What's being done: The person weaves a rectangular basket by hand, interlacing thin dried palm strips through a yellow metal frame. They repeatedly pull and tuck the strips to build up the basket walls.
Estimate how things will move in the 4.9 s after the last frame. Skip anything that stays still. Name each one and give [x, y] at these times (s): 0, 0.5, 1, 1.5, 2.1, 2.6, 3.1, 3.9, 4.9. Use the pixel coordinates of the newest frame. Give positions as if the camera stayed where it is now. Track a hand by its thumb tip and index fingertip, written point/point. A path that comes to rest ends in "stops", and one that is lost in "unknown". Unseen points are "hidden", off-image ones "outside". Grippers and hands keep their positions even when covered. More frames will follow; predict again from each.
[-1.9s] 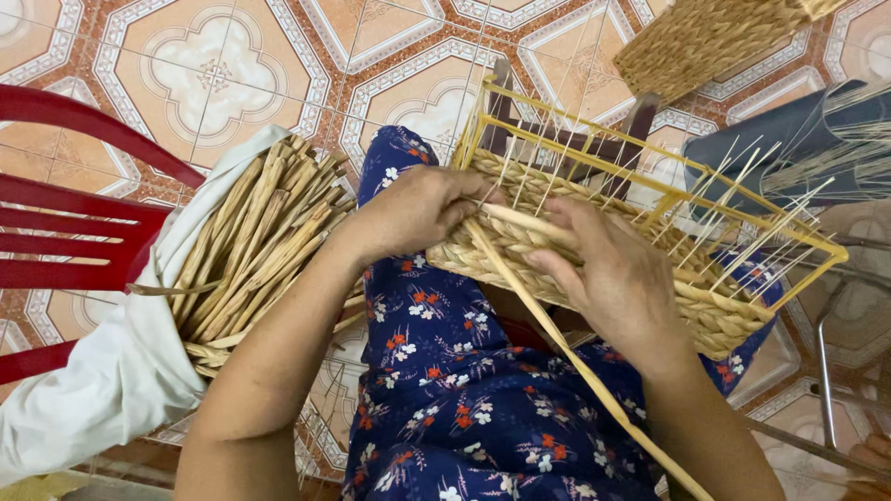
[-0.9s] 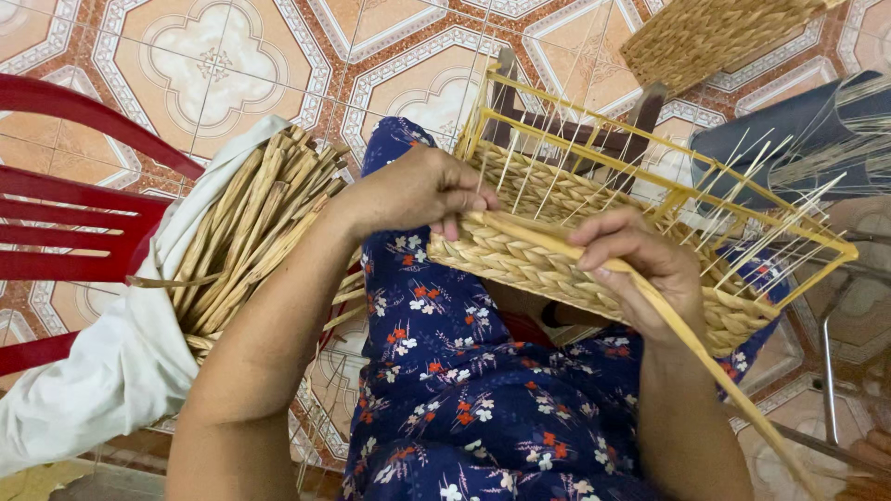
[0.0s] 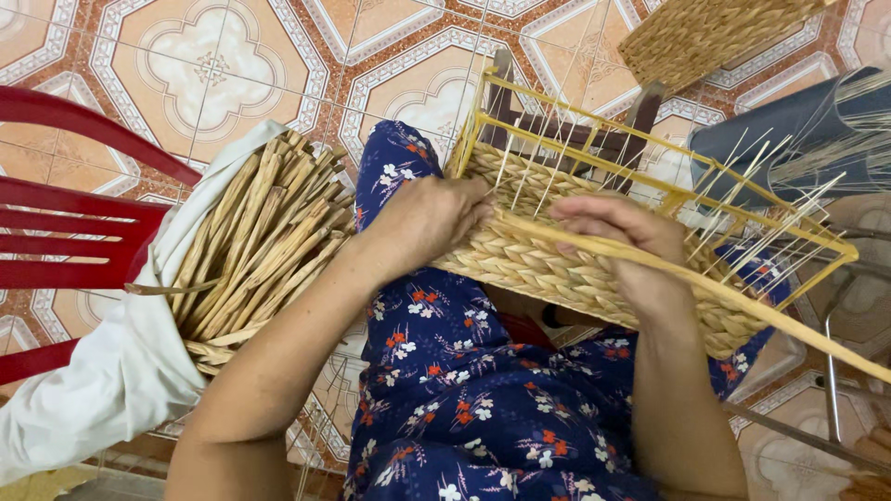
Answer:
long dried palm strip: [682, 274] [585, 356] [643, 274] [561, 262] [561, 252] [541, 238] [580, 263] [688, 322] [645, 296]
short dried palm strip: [532, 256] [528, 284] [523, 314] [532, 308] [613, 226] [520, 267] [557, 290] [537, 261] [554, 303]
left hand: [487, 209]/[473, 206] [481, 210]/[488, 205] [489, 198]/[489, 193] [491, 202]/[503, 205] [514, 219]/[507, 212] [512, 217]/[513, 207] [497, 185]/[500, 184] [521, 229]/[518, 223] [528, 228]/[545, 203]
right hand: [583, 225]/[565, 200] [501, 204]/[502, 190] [507, 236]/[502, 232] [557, 269]/[569, 262] [584, 243]/[567, 209] [535, 259]/[545, 227] [582, 286]/[601, 270] [557, 227]/[558, 213] [572, 327]/[551, 316]

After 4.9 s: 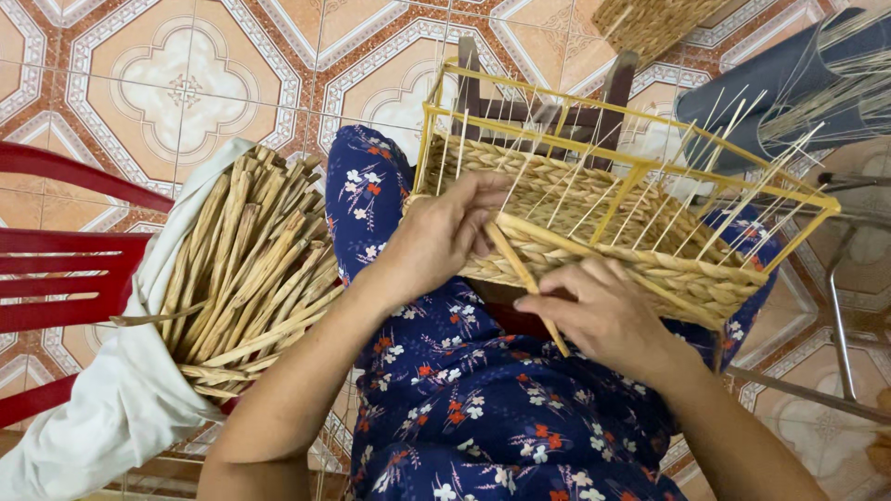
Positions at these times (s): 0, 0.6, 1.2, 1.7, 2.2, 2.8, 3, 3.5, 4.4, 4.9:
long dried palm strip: [613, 267] [648, 323] [569, 265] [580, 253] [720, 236] [589, 252] [592, 258] [644, 271] [597, 280] [611, 291]
short dried palm strip: [526, 285] [552, 176] [558, 237] [555, 243] [553, 250] [562, 287] [560, 284] [557, 273] [601, 237] hidden
left hand: [489, 215]/[503, 188] [504, 217]/[498, 214] [534, 213]/[534, 210] [554, 244]/[556, 225] [539, 220]/[531, 213] [555, 229]/[549, 227] [556, 238]/[564, 236] [540, 236]/[552, 195] [581, 242]/[585, 229] [409, 194]/[416, 165]
right hand: [551, 307]/[526, 299] [523, 227]/[519, 221] [585, 252]/[596, 247] [602, 273]/[601, 251] [566, 240]/[570, 221] [593, 275]/[598, 247] [608, 269]/[621, 248] [573, 302]/[577, 286] [605, 244]/[622, 230] [656, 256]/[652, 245]

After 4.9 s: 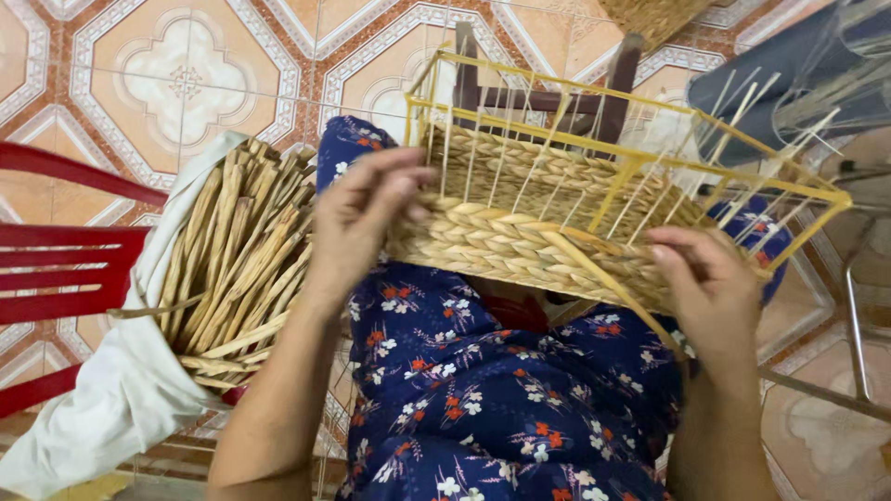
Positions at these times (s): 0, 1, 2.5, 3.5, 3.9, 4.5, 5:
woven basket with yellow metal frame: [606, 195] [585, 201] [591, 195] [598, 195] [590, 194] [587, 192] [583, 191]
long dried palm strip: [613, 285] hidden [603, 304] hidden hidden [615, 286] [602, 287]
second long dried palm strip: hidden [303, 223] [721, 308] [701, 165] [643, 94] [591, 146] [629, 223]
left hand: [405, 183]/[412, 154] [342, 215]/[351, 193] [541, 248]/[540, 242] [583, 251]/[568, 242] [580, 218]/[570, 209] [578, 222]/[572, 226] [518, 206]/[530, 188]
right hand: [659, 250]/[656, 238] [571, 264]/[567, 233] [579, 244]/[584, 218] [604, 216]/[604, 199] [622, 223]/[620, 187] [624, 249]/[616, 218] [636, 287]/[627, 273]

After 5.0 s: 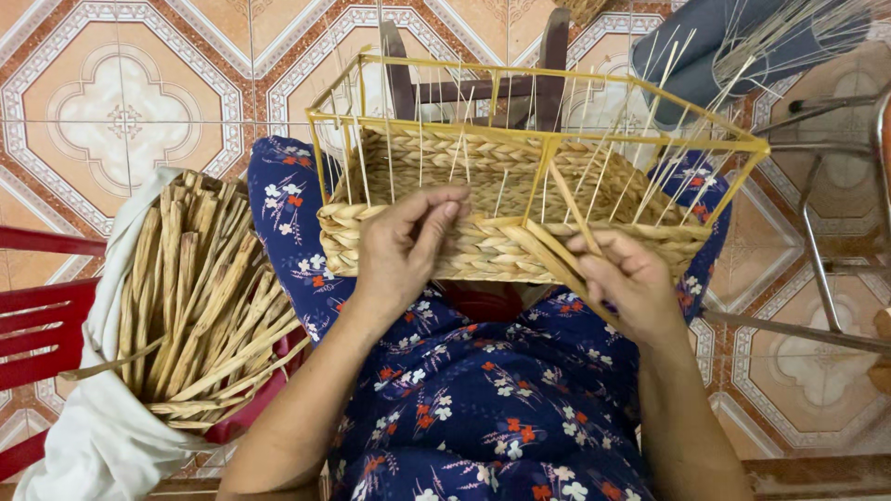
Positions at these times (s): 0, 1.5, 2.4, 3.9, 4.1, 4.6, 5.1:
second long dried palm strip: [571, 202] [578, 230] [696, 151] [634, 262] [671, 221] [609, 237] [612, 280]
left hand: [451, 205]/[460, 185] [536, 246]/[541, 212] [531, 233]/[522, 219] [547, 232]/[544, 220] [552, 216]/[549, 201] [559, 216]/[557, 210] [583, 251]/[587, 218]
right hand: [588, 264]/[577, 251] [538, 273]/[553, 245] [550, 217]/[548, 206] [581, 213]/[573, 205] [593, 237]/[579, 229] [625, 249]/[638, 244] [636, 263]/[650, 255]

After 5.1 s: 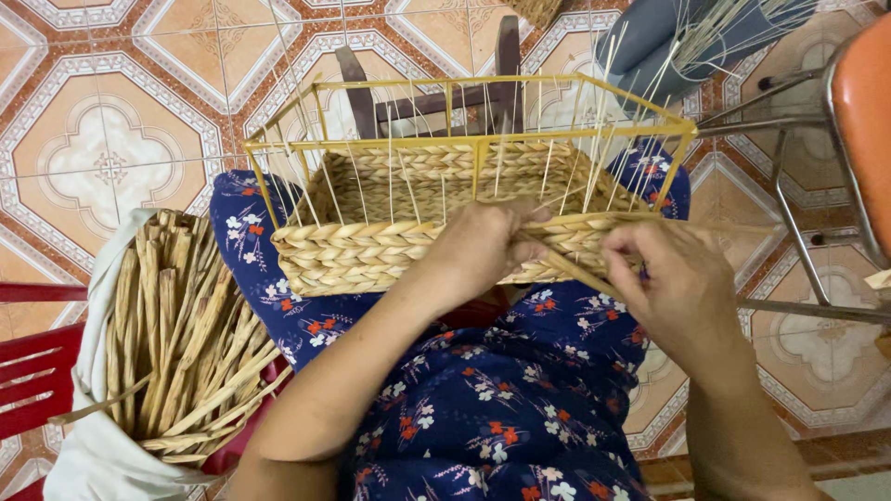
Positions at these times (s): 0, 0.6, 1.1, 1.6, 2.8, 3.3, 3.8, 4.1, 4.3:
second long dried palm strip: [578, 271] [658, 142] [691, 232] [598, 229] [604, 268] [613, 275] stops
left hand: [546, 245]/[547, 212] [540, 223]/[524, 219] [541, 214]/[546, 210] [527, 211]/[534, 201] [562, 217]/[573, 198] [545, 351]/[570, 294] [415, 393]/[434, 348] [333, 378]/[355, 342] [302, 364]/[323, 332]
right hand: [597, 252]/[611, 243] [567, 242]/[562, 228] [574, 256]/[570, 242] [630, 237]/[654, 224] [616, 235]/[633, 199] [620, 236]/[643, 237] [626, 232]/[646, 234] stops

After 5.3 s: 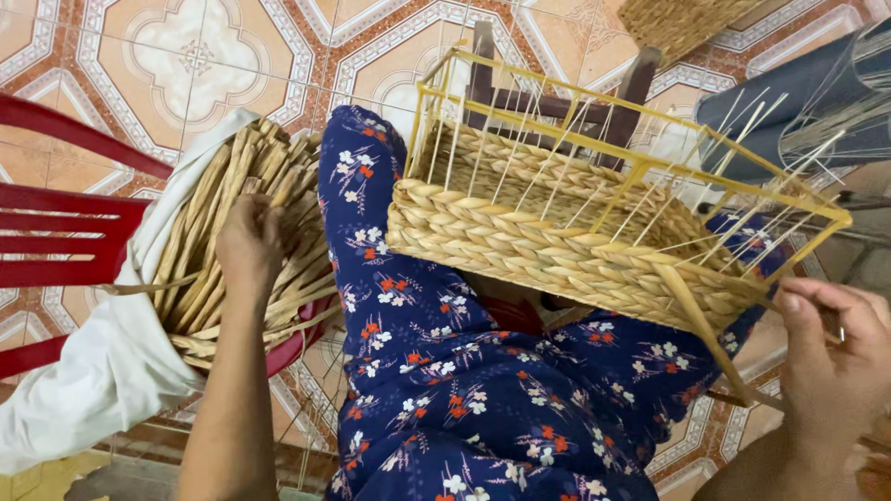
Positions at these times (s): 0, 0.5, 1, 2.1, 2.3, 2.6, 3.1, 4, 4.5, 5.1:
woven basket with yellow metal frame: [599, 209] [599, 209] [598, 197] [601, 190] [601, 192] [599, 189] [596, 190] [596, 189] [602, 190] [586, 190]
second long dried palm strip: [703, 331] [703, 331] [699, 322] [672, 312] [675, 306] [679, 296] [665, 300] [645, 283] [696, 277] hidden
third long dried palm strip: [251, 192] [481, 326] hidden [850, 366] [882, 347] [863, 350] [857, 342] [862, 362] outside [869, 352]
left hand: [277, 203]/[267, 201] [622, 346]/[599, 333] [668, 268]/[677, 245] [663, 278]/[658, 261] [655, 279]/[652, 262] [662, 281]/[661, 268] [653, 268]/[661, 254] [672, 260]/[667, 253] [695, 276]/[712, 257] [675, 261]/[674, 254]
right hand: [787, 297]/[788, 290] [646, 353]/[637, 319] outside [710, 272]/[709, 257] [693, 288]/[706, 264] [685, 305]/[709, 271] [707, 279]/[708, 270] [675, 262]/[692, 253] [749, 297]/[762, 283] [718, 257]/[728, 263]

